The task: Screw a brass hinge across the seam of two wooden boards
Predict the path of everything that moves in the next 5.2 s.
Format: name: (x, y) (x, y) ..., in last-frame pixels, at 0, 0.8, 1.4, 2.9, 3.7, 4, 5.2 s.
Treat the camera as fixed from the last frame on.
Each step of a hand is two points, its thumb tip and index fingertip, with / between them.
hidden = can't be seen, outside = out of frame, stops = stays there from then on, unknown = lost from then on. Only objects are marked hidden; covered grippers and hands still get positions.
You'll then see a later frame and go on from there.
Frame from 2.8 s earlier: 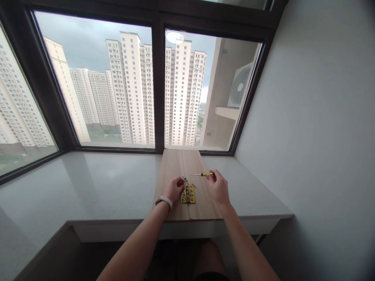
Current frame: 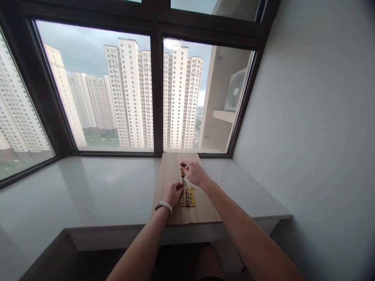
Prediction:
left hand: (184, 188)/(185, 188) (184, 188)/(185, 188) (184, 188)/(185, 188) (188, 174)/(189, 167) (188, 174)/(191, 167) (188, 173)/(190, 168) (191, 172)/(191, 169)
right hand: (181, 168)/(179, 166) (181, 168)/(183, 169) (179, 167)/(183, 169) (182, 200)/(184, 194) stops

